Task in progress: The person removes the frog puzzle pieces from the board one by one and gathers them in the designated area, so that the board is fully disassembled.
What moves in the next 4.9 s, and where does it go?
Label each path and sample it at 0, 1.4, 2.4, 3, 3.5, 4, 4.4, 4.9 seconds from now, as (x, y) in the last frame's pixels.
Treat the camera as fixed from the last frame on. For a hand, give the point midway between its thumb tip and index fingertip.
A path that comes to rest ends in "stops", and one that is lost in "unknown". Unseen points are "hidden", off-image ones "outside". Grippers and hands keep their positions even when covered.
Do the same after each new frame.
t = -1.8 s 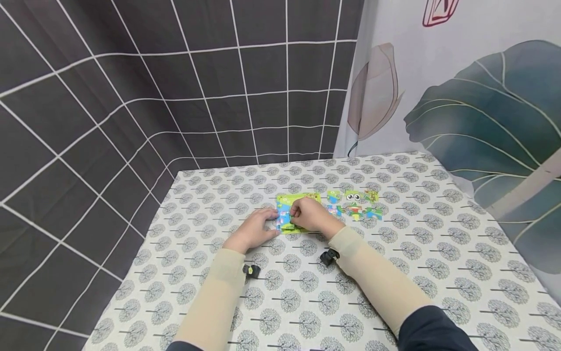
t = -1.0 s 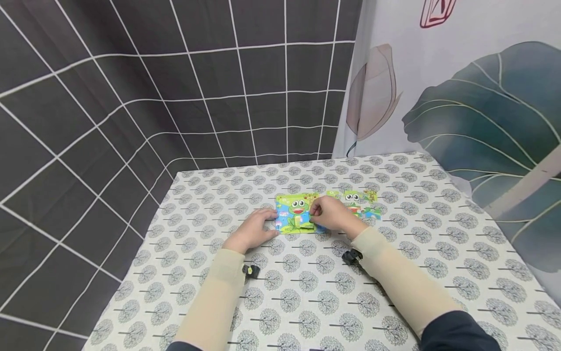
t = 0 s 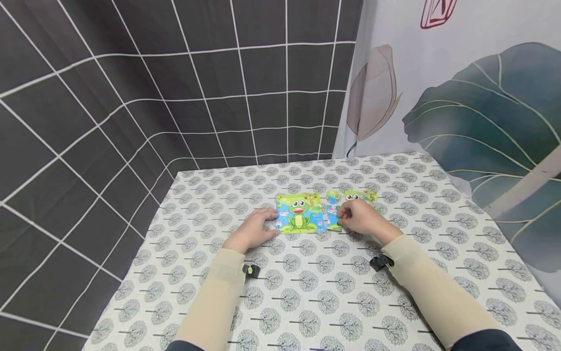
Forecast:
right hand: (343, 222) (345, 228) (341, 223) (320, 219) (308, 221) (304, 223) stops

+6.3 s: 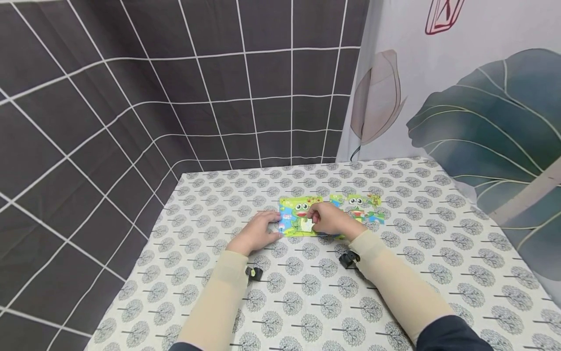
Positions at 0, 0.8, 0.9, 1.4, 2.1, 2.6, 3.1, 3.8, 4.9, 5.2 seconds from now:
frog belly puzzle piece: (306, 225) (327, 223) (330, 223) (346, 225) (356, 229) (360, 231) stops
right hand: (316, 224) (339, 222) (343, 223) (358, 226) (369, 229) (371, 231) (373, 231) (373, 233) (353, 223) (341, 224)

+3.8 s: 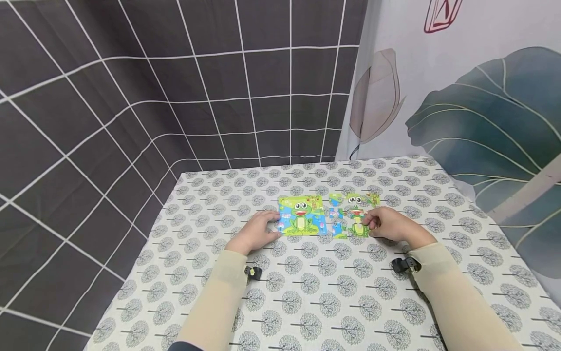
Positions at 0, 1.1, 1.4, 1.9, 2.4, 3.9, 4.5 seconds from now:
right hand: (372, 231) (352, 222) (340, 223) (324, 224) (322, 227) (324, 223) (328, 220)

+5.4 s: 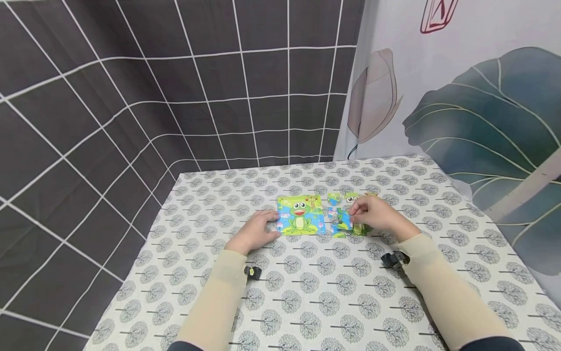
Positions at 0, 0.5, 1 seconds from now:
blue and green corner puzzle piece: (345, 222) (369, 225) (378, 230)
right hand: (356, 220) (379, 223) (388, 225)

